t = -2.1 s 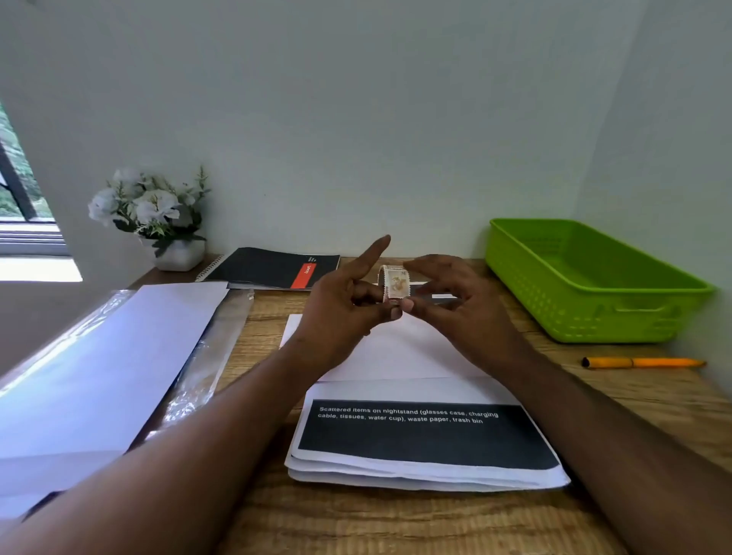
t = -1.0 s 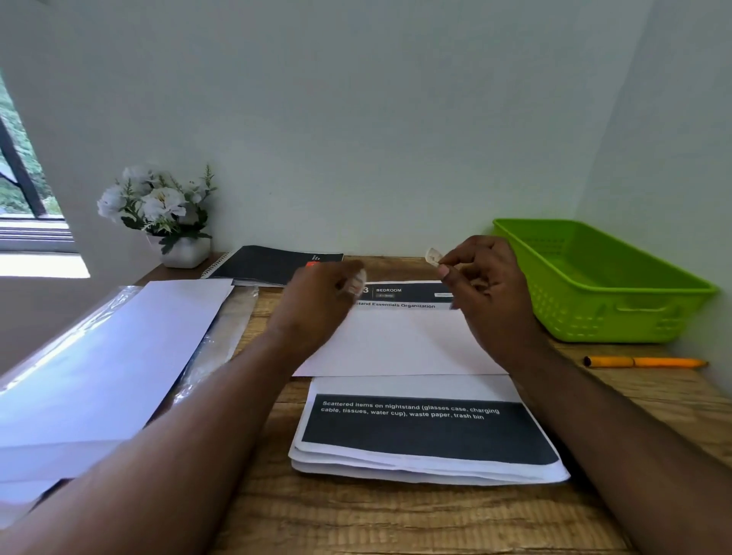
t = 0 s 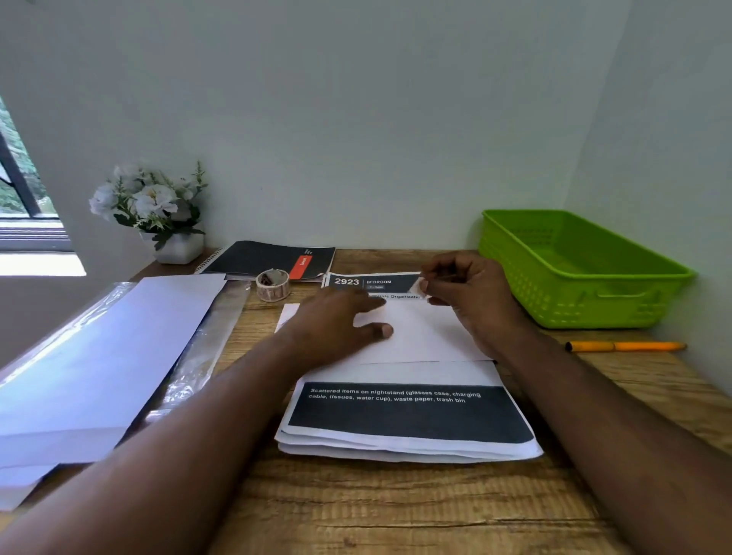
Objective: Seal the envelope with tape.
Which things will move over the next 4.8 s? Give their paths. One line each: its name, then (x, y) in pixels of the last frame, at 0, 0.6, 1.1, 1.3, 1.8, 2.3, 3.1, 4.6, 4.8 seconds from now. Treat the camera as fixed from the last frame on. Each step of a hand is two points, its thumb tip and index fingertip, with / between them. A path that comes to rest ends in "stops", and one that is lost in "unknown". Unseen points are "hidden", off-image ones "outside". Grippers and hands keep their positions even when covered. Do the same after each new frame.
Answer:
small piece of patterned tape: (419, 287) (458, 287) (458, 299) (458, 303) (459, 306) (458, 305) (457, 307) (451, 294) (454, 295)
white envelope: (387, 332) (389, 338) (379, 341) stops
left hand: (389, 326)/(382, 301) (430, 298)/(430, 294) (437, 312)/(440, 289) (444, 310)/(441, 294) (448, 314)/(442, 299) (448, 315)/(445, 281) (448, 313)/(451, 292) (435, 286)/(421, 288) (440, 287)/(426, 289)
right hand: (420, 286)/(422, 267) (455, 291)/(468, 271) (454, 298)/(475, 283) (455, 299)/(476, 288) (463, 302)/(477, 294) (458, 299)/(474, 293) (456, 310)/(472, 301) (448, 281)/(457, 271) (444, 286)/(449, 274)

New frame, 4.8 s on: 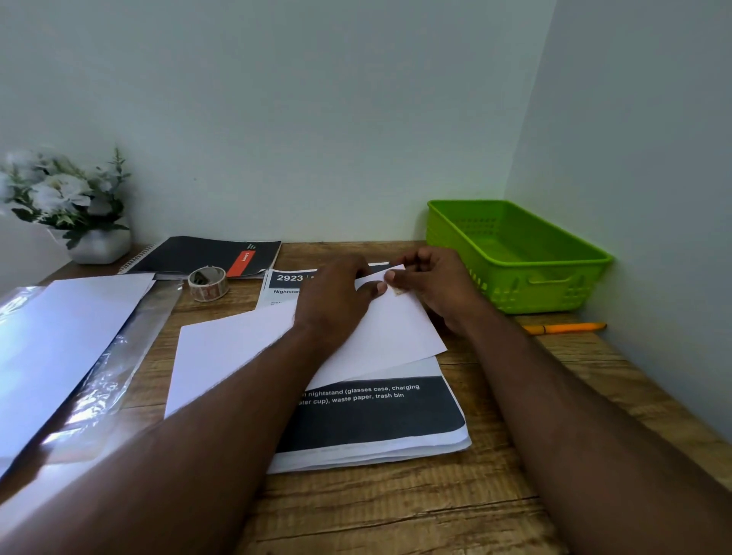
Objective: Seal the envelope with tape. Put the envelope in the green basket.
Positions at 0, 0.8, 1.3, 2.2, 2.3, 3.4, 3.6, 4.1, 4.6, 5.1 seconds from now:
small piece of patterned tape: (397, 287) (394, 279) (391, 271) outside outside hidden hidden hidden hidden (449, 198)
white envelope: (309, 341) (307, 340) (309, 328) (421, 115) (464, 99) hidden hidden hidden (493, 232) (493, 232)
left hand: (382, 279)/(368, 282) (375, 277)/(367, 275) (361, 264)/(354, 271) (394, 14)/(397, 33) (420, 22)/(428, 30) unknown
right hand: (386, 278)/(392, 266) (389, 302)/(384, 267) (400, 287)/(383, 266) (537, 199)/(533, 185) (542, 211)/(537, 205) (576, 227)/(566, 229) (575, 227)/(566, 233) (577, 229)/(565, 240) (576, 219)/(565, 232) (400, 268)/(394, 270)

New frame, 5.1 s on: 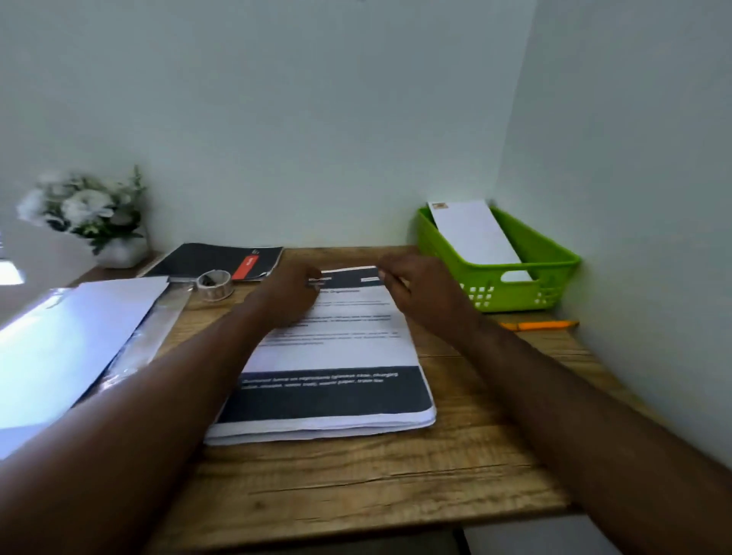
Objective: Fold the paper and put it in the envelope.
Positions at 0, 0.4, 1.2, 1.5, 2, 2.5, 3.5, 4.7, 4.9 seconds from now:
printed paper sheet: (337, 340) (346, 341) (339, 324) (343, 336) (337, 343) (345, 340) (338, 337) (330, 294) (338, 312)
left hand: (313, 291)/(320, 285) (314, 293)/(306, 265) (296, 265)/(316, 260) (309, 286)/(310, 303) (313, 292)/(323, 281) (312, 293)/(321, 284) (266, 298)/(267, 290) (289, 267)/(301, 262) (297, 304)/(314, 291)
right hand: (383, 270)/(380, 272) (369, 275)/(376, 243) (378, 254)/(368, 252) (363, 293)/(356, 296) (344, 304)/(325, 285) (376, 290)/(375, 294) (342, 297)/(344, 286) (354, 263)/(349, 259) (351, 290)/(346, 288)

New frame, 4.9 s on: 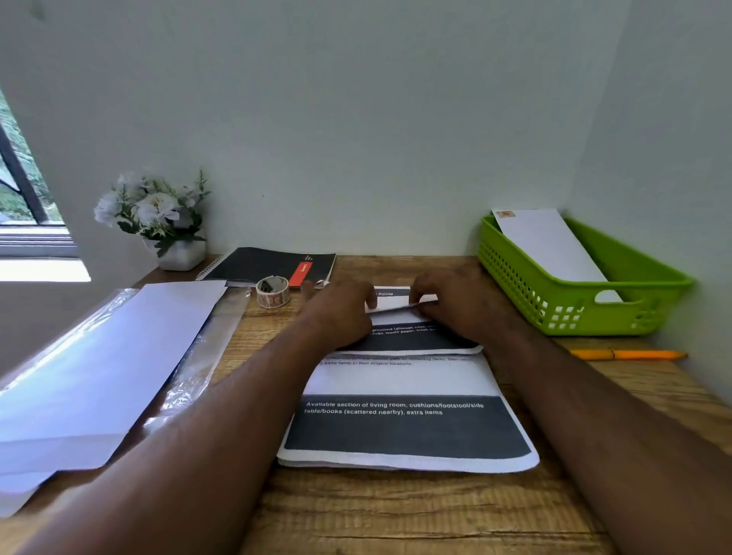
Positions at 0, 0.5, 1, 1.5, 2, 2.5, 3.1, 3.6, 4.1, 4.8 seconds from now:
printed paper sheet: (398, 326) (390, 327) (392, 326) (399, 324) (383, 325) (383, 329) (395, 299) (398, 308) stops
left hand: (357, 316)/(374, 303) (375, 307)/(373, 289) (378, 308)/(375, 287) (379, 310)/(384, 289) (349, 309)/(345, 288) (371, 298)/(355, 293) (362, 289)/(372, 285) (381, 308)/(380, 302) (382, 310)/(387, 292) (387, 307)/(389, 288)
right hand: (414, 304)/(409, 301) (405, 311)/(393, 299) (412, 312)/(404, 296) (430, 290)/(423, 270) (401, 308)/(400, 294) (400, 311)/(399, 304) (430, 290)/(410, 284) (414, 305)/(400, 308) (405, 306)/(388, 293) (409, 299)/(409, 283)

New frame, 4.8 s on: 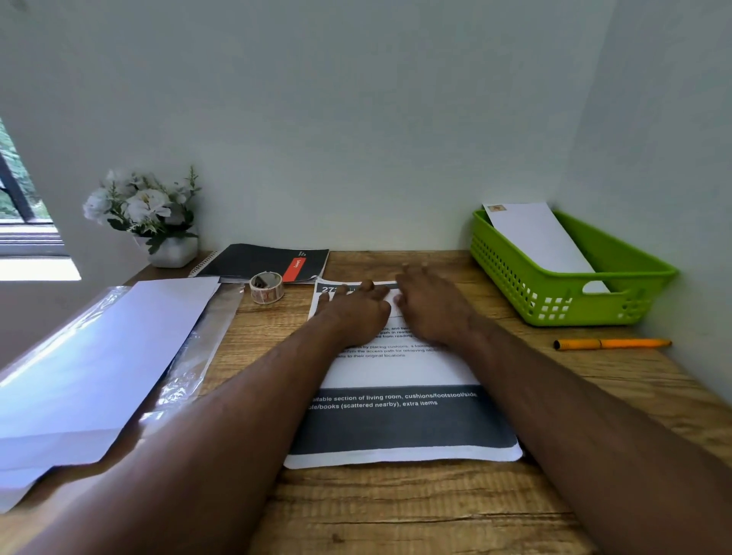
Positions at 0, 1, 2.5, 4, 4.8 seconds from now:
printed paper sheet: (392, 302) (398, 301) hidden (339, 305) (339, 305)
white envelope: (110, 352) (73, 379) (320, 260) (264, 256) (265, 246)
left hand: (380, 301)/(383, 282) (226, 288)/(214, 271) (303, 247)/(301, 236) (237, 208)/(277, 227) (235, 226)/(298, 223)
right hand: (402, 292)/(402, 277) (329, 315)/(321, 287) (354, 308)/(344, 242) (348, 269)/(364, 279) (338, 282)/(338, 283)

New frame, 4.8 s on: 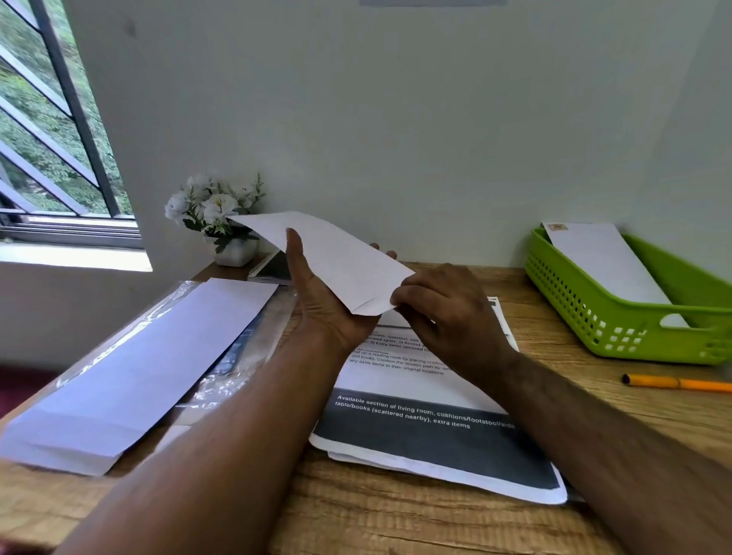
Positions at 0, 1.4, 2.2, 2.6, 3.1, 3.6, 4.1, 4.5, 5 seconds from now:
printed paper sheet: (395, 319) (395, 319) (395, 319) (395, 319) (395, 319) (432, 317) (455, 252) (463, 288) (454, 299)
white envelope: (332, 255) (340, 268) (340, 258) (319, 266) (336, 252) (310, 257) (305, 258) (294, 256) (294, 258)
left hand: (303, 234)/(360, 234) (304, 229)/(386, 241) (312, 214)/(378, 225) (260, 218)/(305, 229) (342, 217)/(365, 233) (286, 226)/(323, 232) (278, 227)/(318, 234) (264, 228)/(300, 234) (261, 227)/(302, 231)
right hand: (397, 295)/(397, 295) (409, 306)/(385, 275) (419, 304)/(390, 262) (388, 335)/(370, 287) (384, 339)/(380, 318) (431, 328)/(441, 299) (490, 253)/(482, 249) (467, 281)/(455, 284) (457, 291)/(449, 292)

